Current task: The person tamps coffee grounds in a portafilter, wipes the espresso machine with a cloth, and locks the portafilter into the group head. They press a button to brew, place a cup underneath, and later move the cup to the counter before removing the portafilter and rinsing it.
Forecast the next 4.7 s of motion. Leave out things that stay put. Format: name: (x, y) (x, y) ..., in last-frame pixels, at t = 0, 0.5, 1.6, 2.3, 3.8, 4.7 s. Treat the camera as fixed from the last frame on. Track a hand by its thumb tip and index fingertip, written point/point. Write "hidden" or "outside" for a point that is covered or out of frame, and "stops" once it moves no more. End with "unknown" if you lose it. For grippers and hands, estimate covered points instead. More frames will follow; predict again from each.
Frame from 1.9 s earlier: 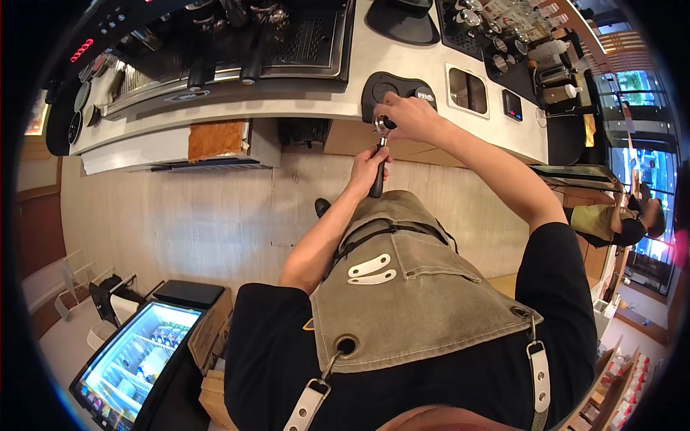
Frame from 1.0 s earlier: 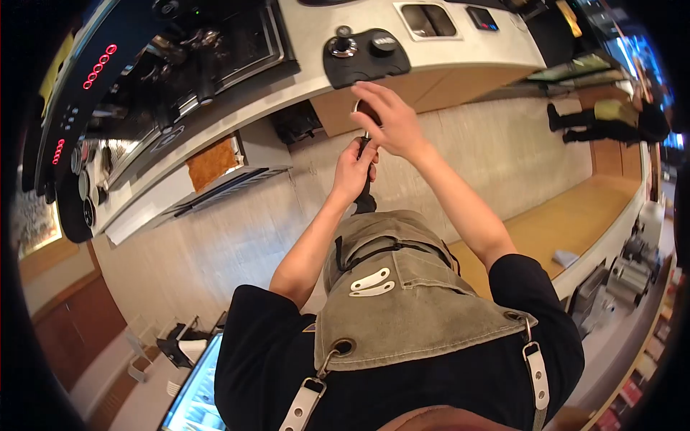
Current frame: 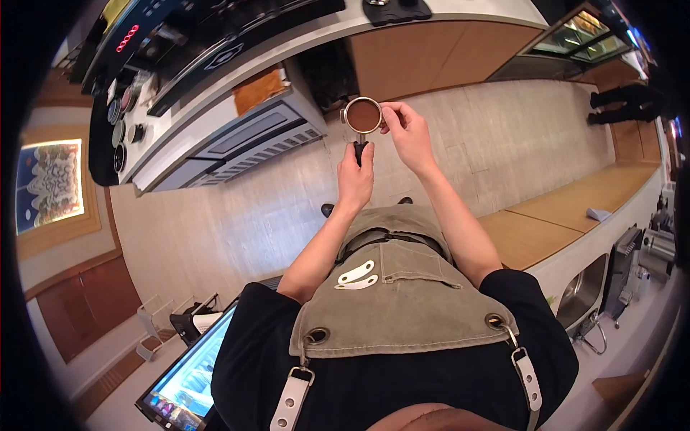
black-handled portafilter: (361, 135) (230, 162) (166, 132) (154, 131) (154, 135) (153, 140)
left hand: (370, 146)/(365, 157) (239, 172)/(243, 179) (169, 136)/(174, 144) (153, 141)/(156, 146) (153, 145)/(156, 152) (150, 152)/(155, 157)
right hand: (383, 112)/(380, 109) (196, 152)/(194, 139) (173, 106)/(169, 103) (162, 53)/(162, 41) (132, 61)/(131, 32) (207, 94)/(225, 86)

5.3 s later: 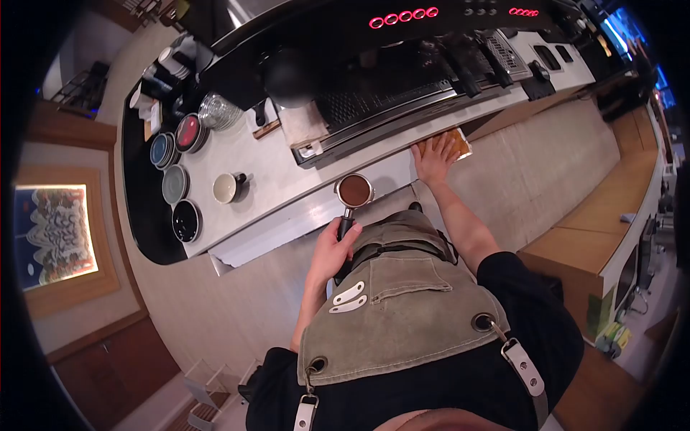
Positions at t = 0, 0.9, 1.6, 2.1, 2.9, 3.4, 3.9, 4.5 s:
black-handled portafilter: (349, 209) (353, 199) (338, 197) (327, 218) (388, 152) (422, 124) (437, 110) (397, 83)
orange cloth: (445, 147) (408, 67) (391, 78) (421, 90) (449, 153) stops
left hand: (359, 226)/(356, 229) (362, 216)/(355, 223) (348, 213)/(345, 218) (334, 236)/(332, 240) (405, 166)/(400, 174) (443, 134)/(440, 134) (460, 114)/(459, 120) (369, 161)/(379, 159)
right hand: (415, 147)/(434, 135) (387, 79)/(394, 57) (398, 107)/(399, 102) (416, 107)/(413, 91) (455, 172)/(455, 161) (486, 222)/(486, 221) (445, 149)/(430, 136) (383, 106)/(387, 105)

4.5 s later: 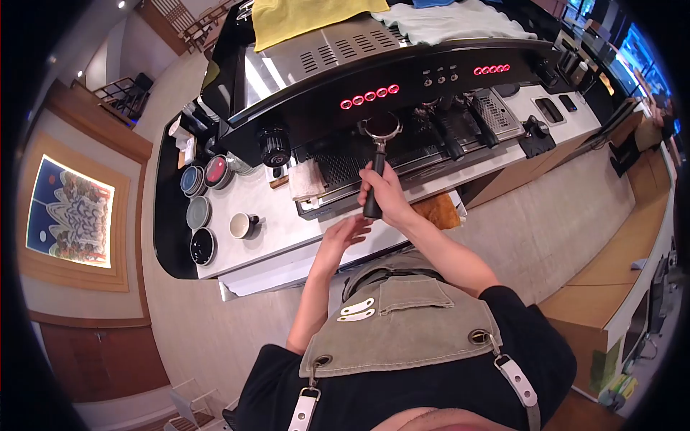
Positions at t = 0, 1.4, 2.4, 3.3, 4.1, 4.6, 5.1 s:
black-handled portafilter: (381, 151) (348, 138) (376, 134) (387, 149) stops
dark ceramic cup with cream interior: (243, 225) (243, 225) (243, 225) (243, 225) (243, 225) (240, 225) (324, 191)
left hand: (351, 217)/(364, 216) (310, 235)/(316, 227) (423, 160)/(422, 162) (389, 124)/(390, 109) (286, 240)/(279, 238) (253, 223)/(221, 224) (341, 209)/(298, 173)
right hand: (363, 172)/(368, 170) (326, 143)/(329, 142) (376, 145)/(373, 147) (390, 138)/(377, 143) (451, 283)/(447, 291) (443, 311)/(437, 316) (484, 294)/(489, 300)

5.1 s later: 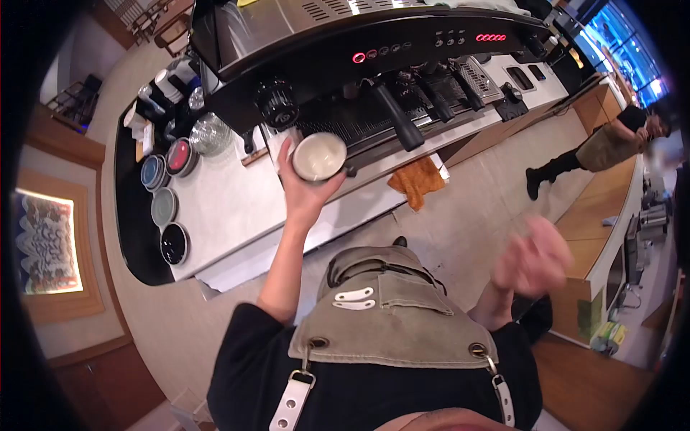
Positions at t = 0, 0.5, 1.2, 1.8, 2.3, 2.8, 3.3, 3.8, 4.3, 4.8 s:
dark ceramic cup with cream interior: (319, 158) (358, 105) (357, 100) stops
left hand: (344, 176)/(289, 140) (384, 117)/(330, 95) (389, 107)/(340, 91) (383, 108)/(341, 92) (385, 108)/(339, 93) (386, 107)/(341, 93) (378, 102)/(337, 90) (386, 107)/(345, 93) stops
right hand: (523, 244)/(528, 249) (588, 382)/(615, 387) (495, 183)/(499, 180) (445, 256)/(444, 255) (440, 248)/(439, 246) (441, 253)/(440, 252) unknown

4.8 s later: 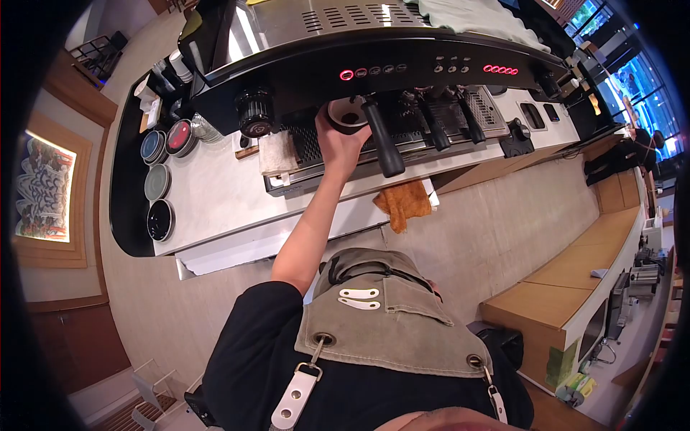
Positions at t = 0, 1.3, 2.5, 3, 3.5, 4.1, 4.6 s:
left hand: (375, 122)/(335, 102) (372, 136)/(326, 107) (371, 137)/(327, 109) unknown

